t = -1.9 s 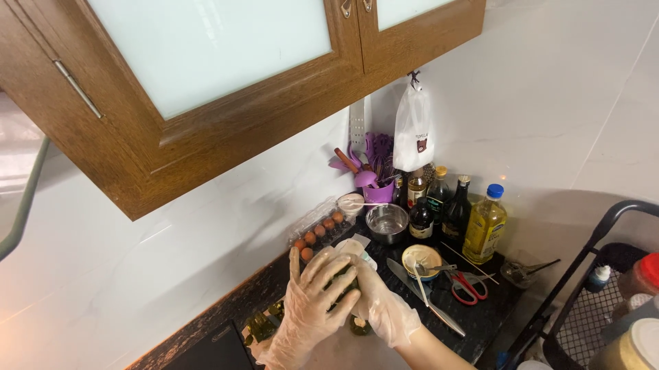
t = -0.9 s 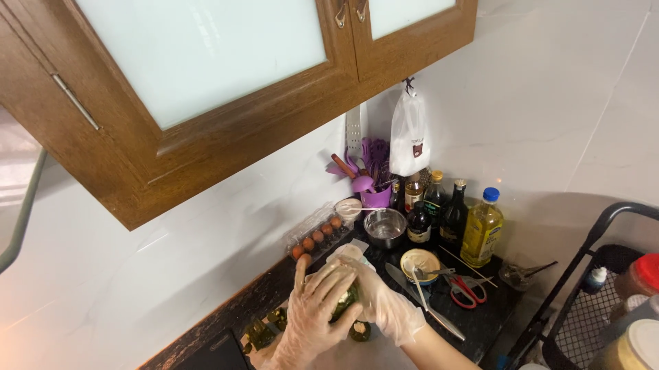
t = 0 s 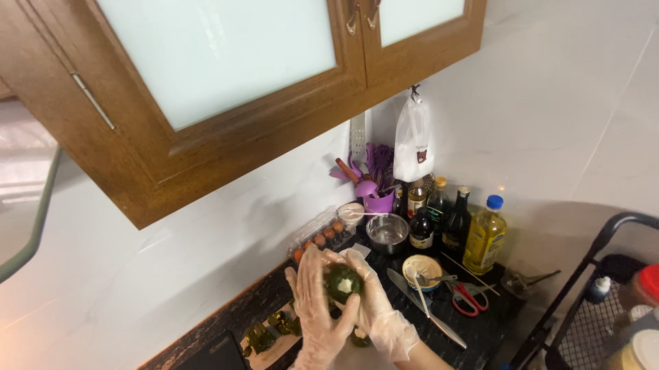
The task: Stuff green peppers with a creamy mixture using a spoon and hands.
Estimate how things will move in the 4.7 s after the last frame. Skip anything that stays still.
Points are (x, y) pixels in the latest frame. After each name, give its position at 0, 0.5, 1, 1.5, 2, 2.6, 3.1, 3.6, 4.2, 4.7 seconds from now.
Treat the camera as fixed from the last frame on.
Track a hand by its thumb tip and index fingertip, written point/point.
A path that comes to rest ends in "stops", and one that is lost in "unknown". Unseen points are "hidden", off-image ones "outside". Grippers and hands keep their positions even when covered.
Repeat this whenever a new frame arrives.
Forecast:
green ball with white filling: (342, 282) (342, 292) (341, 281) (341, 273) (342, 272) (338, 269) (337, 273) (340, 279) (293, 282) (334, 280)
left hand: (352, 289)/(321, 254) (367, 308)/(332, 256) (350, 284)/(335, 247) (339, 289)/(323, 259) (349, 287)/(324, 253) (341, 276)/(320, 235) (355, 292)/(328, 240) (357, 287)/(337, 245) (288, 274)/(300, 256) (307, 267)/(287, 236)
right hand: (351, 258)/(332, 257) (346, 252)/(322, 260) (347, 251)/(330, 257) (350, 243)/(323, 253) (353, 247)/(328, 257) (354, 246)/(330, 252) (347, 253)/(328, 250) (353, 248)/(331, 247) (343, 269)/(317, 268) (366, 261)/(337, 243)

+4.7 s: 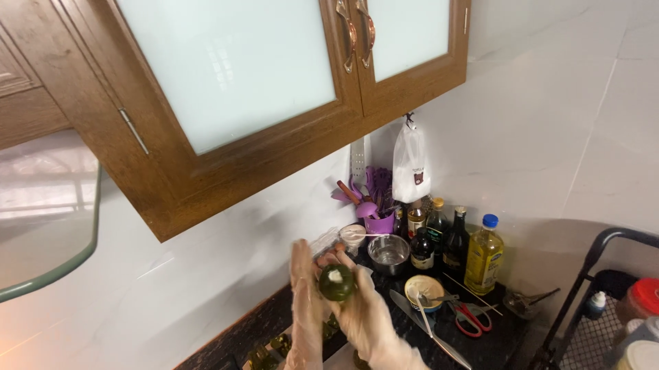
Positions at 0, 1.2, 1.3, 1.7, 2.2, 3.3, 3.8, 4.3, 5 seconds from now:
green ball with white filling: (336, 282) (341, 304) (346, 311) (347, 360) (336, 352) stops
left hand: (312, 272)/(294, 247) (357, 313)/(330, 277) (359, 327)/(332, 283) outside/(350, 343) (339, 363)/(335, 343) (307, 311)/(299, 311) (364, 323)/(345, 287) (308, 328)/(293, 316) (334, 362)/(325, 345)
right hand: (365, 268)/(339, 253) (350, 284)/(333, 287) (352, 295)/(339, 298) (364, 333)/(356, 358) (368, 367)/(367, 354) (369, 324)/(362, 325) (333, 339)/(321, 325) (340, 321)/(340, 313) (340, 356)/(336, 345)

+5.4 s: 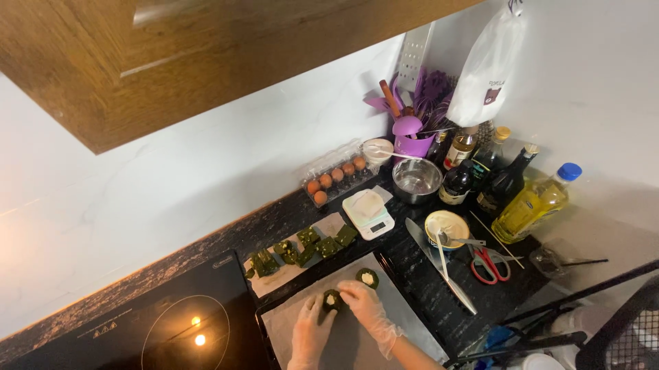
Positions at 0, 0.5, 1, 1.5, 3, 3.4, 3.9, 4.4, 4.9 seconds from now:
green dough-like piece: (347, 235) (347, 235) (359, 236) (377, 236) hidden hidden (370, 273) (382, 282) (392, 290)
left hand: (329, 309)/(319, 292) (315, 247)/(299, 228) (364, 240)/(351, 213) (381, 247)/(374, 219) (344, 244)/(346, 250) (364, 259)/(341, 214) (338, 265)/(304, 225) (408, 288)/(408, 257) (393, 272)/(393, 228)
right hand: (342, 294)/(340, 288) (380, 243)/(374, 239) (407, 240)/(398, 240) (405, 235)/(381, 245) (368, 238)/(323, 254) (368, 242)/(339, 240) (371, 241)/(356, 249) (354, 272)/(358, 270) (368, 263)/(359, 245)

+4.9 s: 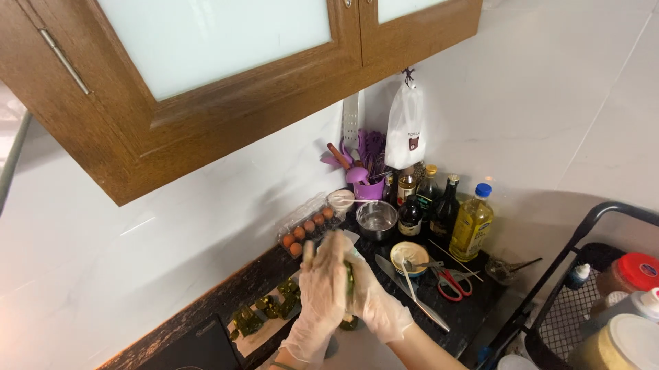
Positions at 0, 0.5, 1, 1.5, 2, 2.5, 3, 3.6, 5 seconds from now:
green dough-like piece: (348, 283) (334, 269) (335, 278) (340, 273) (342, 271) (344, 268) (342, 277) (345, 271) (364, 248)
left hand: (342, 264)/(336, 232) (304, 255)/(293, 217) (315, 245)/(286, 214) (351, 271)/(333, 239) (331, 258)/(330, 253) (299, 278)/(284, 237) (355, 276)/(340, 248) (336, 259)/(311, 227) (364, 272)/(364, 247)
right hand: (330, 269)/(323, 258) (337, 237)/(319, 245) (335, 247)/(317, 247) (342, 248)/(323, 250) (339, 241)/(311, 253) (345, 246)/(336, 253) (342, 249)/(323, 255) (346, 240)/(321, 239) (380, 223)/(366, 236)

